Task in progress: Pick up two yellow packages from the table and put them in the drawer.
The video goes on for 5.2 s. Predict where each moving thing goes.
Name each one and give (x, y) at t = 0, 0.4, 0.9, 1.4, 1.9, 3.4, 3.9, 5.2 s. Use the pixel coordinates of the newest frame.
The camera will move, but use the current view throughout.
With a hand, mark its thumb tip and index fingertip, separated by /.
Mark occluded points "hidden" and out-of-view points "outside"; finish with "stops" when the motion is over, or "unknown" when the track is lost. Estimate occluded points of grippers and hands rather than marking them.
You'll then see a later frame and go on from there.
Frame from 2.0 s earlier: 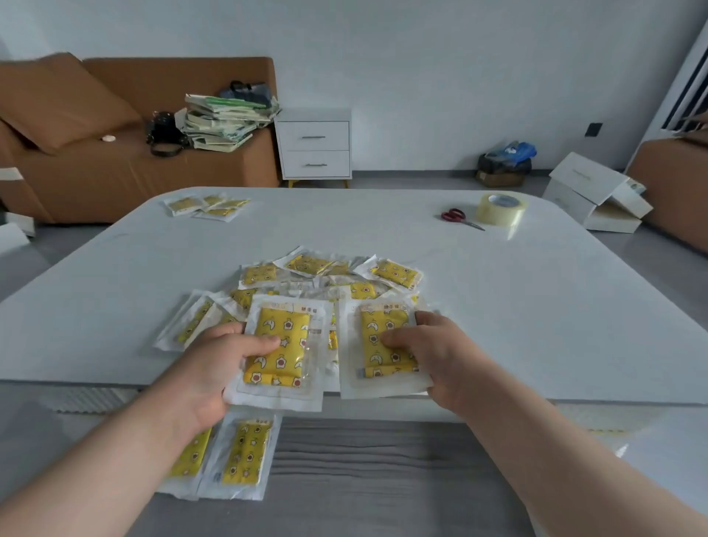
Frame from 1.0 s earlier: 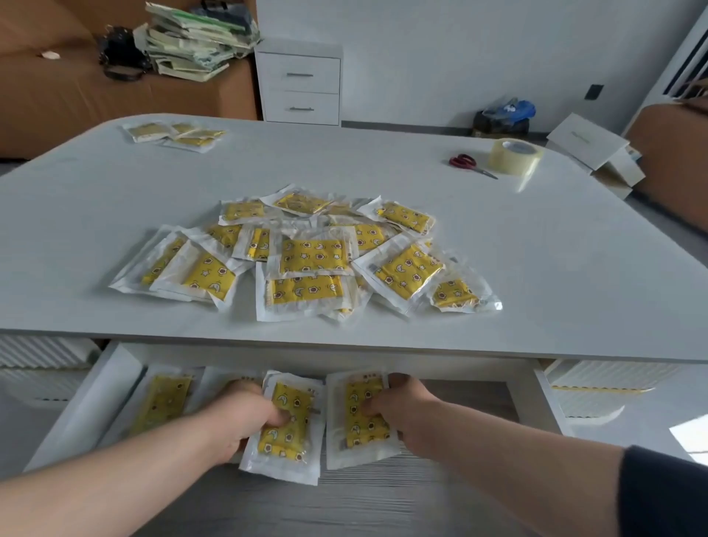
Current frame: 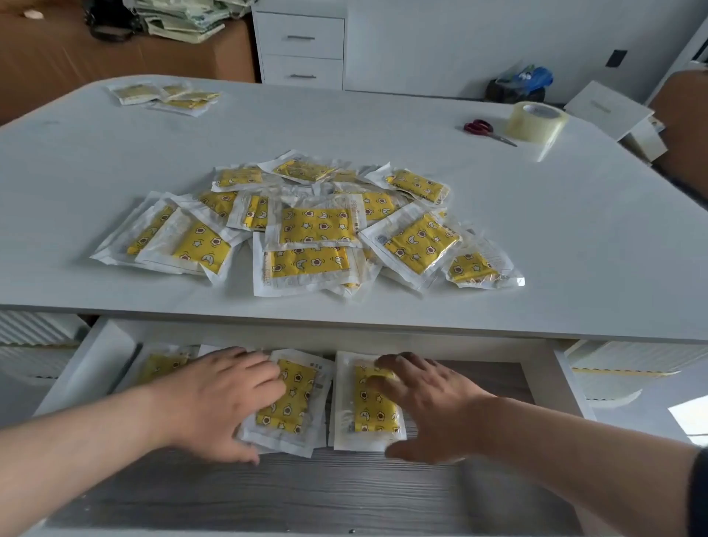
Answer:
left hand: (269, 460)/(268, 398) (266, 454)/(284, 393) (290, 452)/(304, 371) (286, 442)/(307, 367) (280, 401)/(286, 383) (269, 397)/(277, 395) (287, 396)/(298, 386) unknown
right hand: (381, 444)/(365, 369) (366, 450)/(358, 377) (364, 452)/(360, 390) (361, 454)/(357, 388) (363, 410)/(362, 380) (380, 423)/(369, 396) (384, 386)/(370, 377) unknown

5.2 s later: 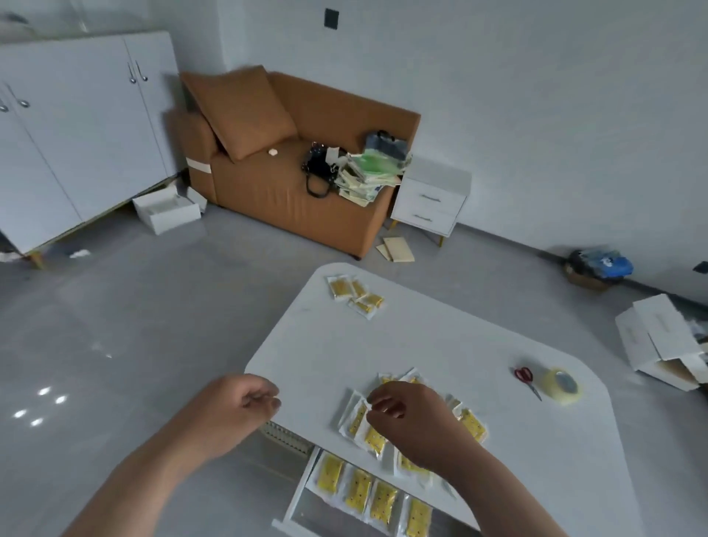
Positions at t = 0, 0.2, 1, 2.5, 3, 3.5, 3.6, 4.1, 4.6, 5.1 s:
yellow packages in clear wrappers: (343, 288) (343, 288) (343, 288) (343, 288) (343, 288) (343, 288) (343, 288) (347, 291) (351, 281) (354, 275)
left hand: (276, 400)/(277, 405) (191, 386)/(165, 406) (111, 197)/(103, 202) (348, 169)/(348, 166) (372, 237)/(372, 240) (361, 281)/(366, 285) (352, 285)/(371, 288) (351, 291)/(370, 288) (356, 280)/(364, 276) (359, 272)/(361, 271)
right hand: (370, 413)/(362, 404) (292, 397)/(287, 389) (184, 207)/(185, 209) (358, 202)/(362, 208) (376, 256)/(376, 261) (372, 295)/(373, 299) (373, 297)/(374, 302) (375, 303)/(373, 318) (375, 295)/(377, 313) (375, 292)/(380, 303)

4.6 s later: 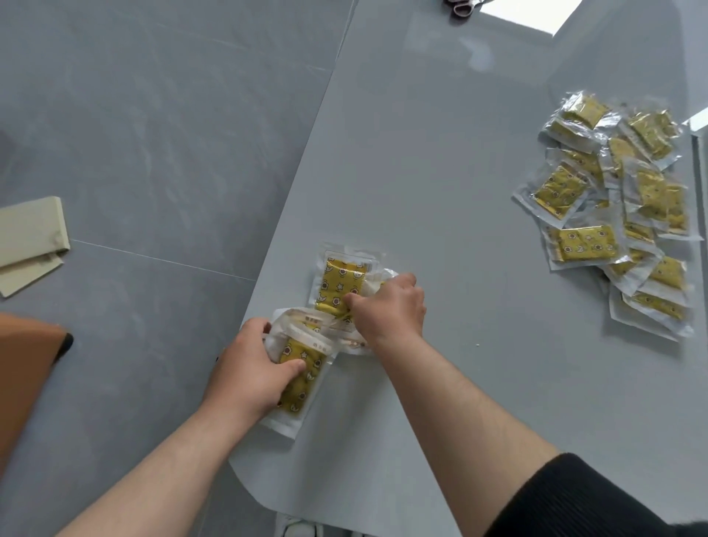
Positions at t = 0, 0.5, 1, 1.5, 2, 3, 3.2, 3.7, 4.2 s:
yellow packages in clear wrappers: (297, 372) (270, 368) (237, 405) hidden hidden hidden hidden outside outside
yellow packages in clear wrappers: (347, 291) (359, 290) (616, 337) hidden hidden hidden hidden outside outside
left hand: (305, 358)/(281, 333) (274, 355)/(264, 346) (254, 389)/(234, 349) unknown
right hand: (347, 290)/(398, 281) (362, 291)/(379, 274) outside/(656, 287) unknown

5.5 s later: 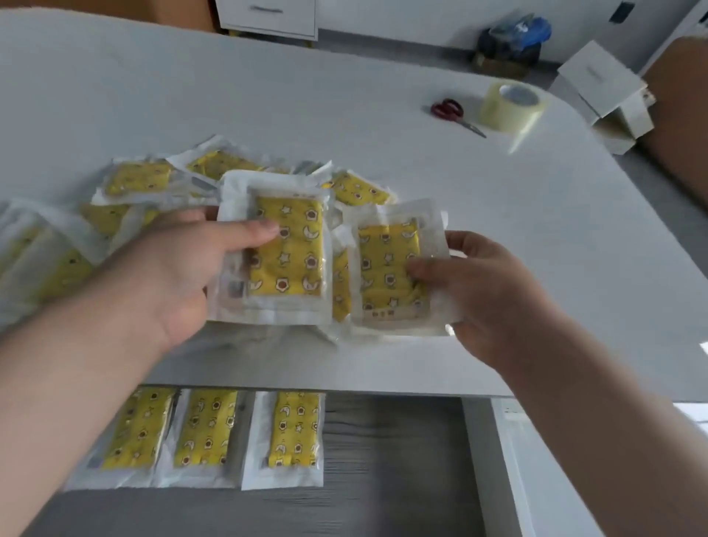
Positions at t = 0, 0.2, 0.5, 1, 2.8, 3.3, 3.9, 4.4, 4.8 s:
yellow packages in clear wrappers: (282, 248) (292, 244) (284, 246) (295, 386) (341, 411) (341, 424) (341, 419) (345, 421) (344, 414)
yellow packages in clear wrappers: (393, 269) (377, 259) (388, 260) (419, 360) (398, 412) stops
left hand: (284, 233)/(288, 214) (292, 246)/(291, 220) (285, 251)/(284, 216) (286, 425)/(276, 379) (323, 416)/(289, 366) (354, 424)/(340, 385) (347, 483)/(363, 399) (359, 508)/(360, 392) (352, 454)/(363, 401)
right hand: (403, 271)/(410, 241) (383, 271)/(391, 241) (401, 278)/(406, 246) (444, 418)/(447, 370) (433, 427)/(440, 400) (421, 442)/(425, 389) (406, 486)/(389, 413) (393, 484)/(391, 402) (399, 450)/(393, 399)

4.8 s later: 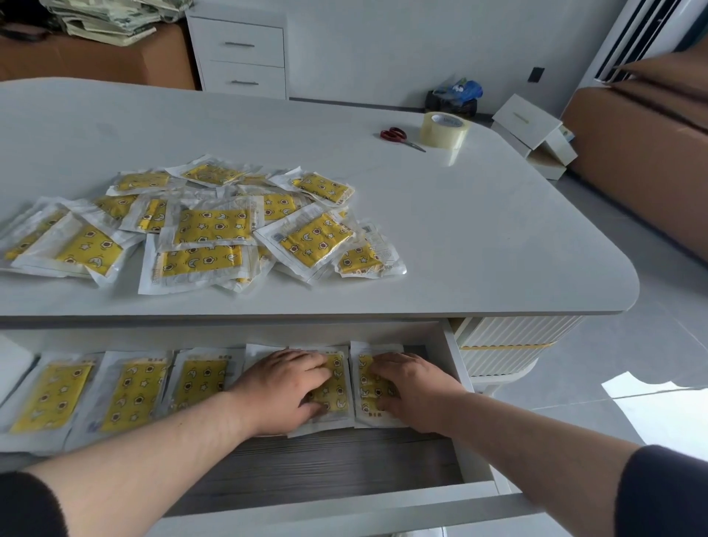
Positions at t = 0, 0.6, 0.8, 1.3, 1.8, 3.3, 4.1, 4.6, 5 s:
yellow packages in clear wrappers: (212, 225) (212, 225) (212, 225) (212, 225) (212, 225) (222, 227) (220, 259) stops
yellow packages in clear wrappers: (315, 239) (315, 239) (315, 239) (315, 239) (315, 239) (316, 243) (326, 244) (322, 243) (332, 237)
left hand: (332, 400)/(340, 359) (334, 394)/(342, 356) (333, 393)/(342, 357) (329, 397)/(338, 357) (297, 407)/(308, 388) (224, 229)/(220, 189) (226, 260)/(209, 195) (231, 273)/(211, 217) (233, 276)/(203, 223)
right hand: (374, 396)/(366, 357) (375, 393)/(362, 356) (375, 393)/(363, 355) (376, 393)/(364, 352) (398, 385)/(384, 381) (307, 230)/(364, 232) (327, 247)/(356, 230) (339, 244)/(341, 229) (316, 246)/(349, 214)

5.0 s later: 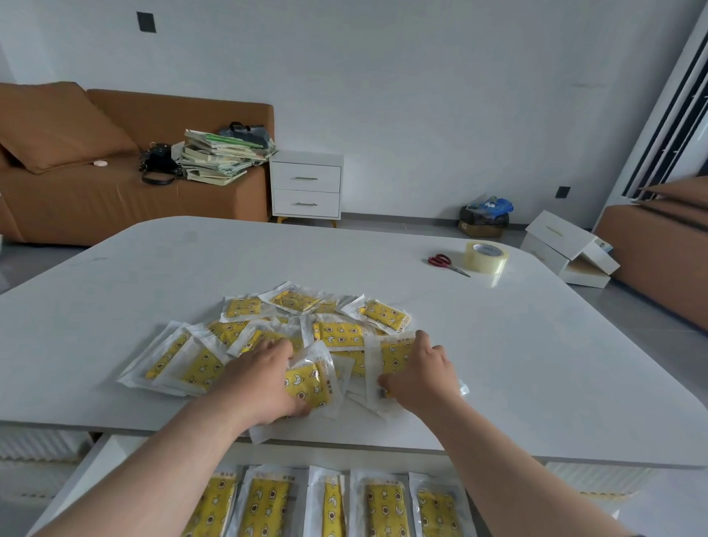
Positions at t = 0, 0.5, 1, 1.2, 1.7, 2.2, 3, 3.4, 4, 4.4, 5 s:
yellow packages in clear wrappers: (301, 384) (299, 390) (287, 400) (284, 404) (253, 397) (92, 512) (112, 528) (139, 506) (140, 510) (140, 506) (128, 520)
yellow packages in clear wrappers: (396, 365) (421, 372) (436, 375) (443, 376) (480, 386) (351, 501) (221, 523) (211, 511) (199, 506) (195, 506) (189, 515)
left hand: (318, 404)/(294, 353) (315, 408)/(290, 357) (291, 393)/(278, 372) (290, 398)/(262, 376) (254, 395)/(252, 382) (95, 507)/(99, 498) (116, 522)/(111, 512) (140, 491)/(121, 493) (130, 498)/(99, 490) (139, 490)/(120, 485) outside/(165, 466)
right hand: (384, 376)/(411, 346) (433, 379)/(442, 377) (436, 383)/(442, 373) (447, 381)/(447, 375) (475, 390)/(481, 386) (350, 507)/(350, 489) (221, 532)/(231, 519) (215, 510)/(220, 501) (213, 499)/(232, 475) (196, 501)/(231, 472) outside/(191, 467)

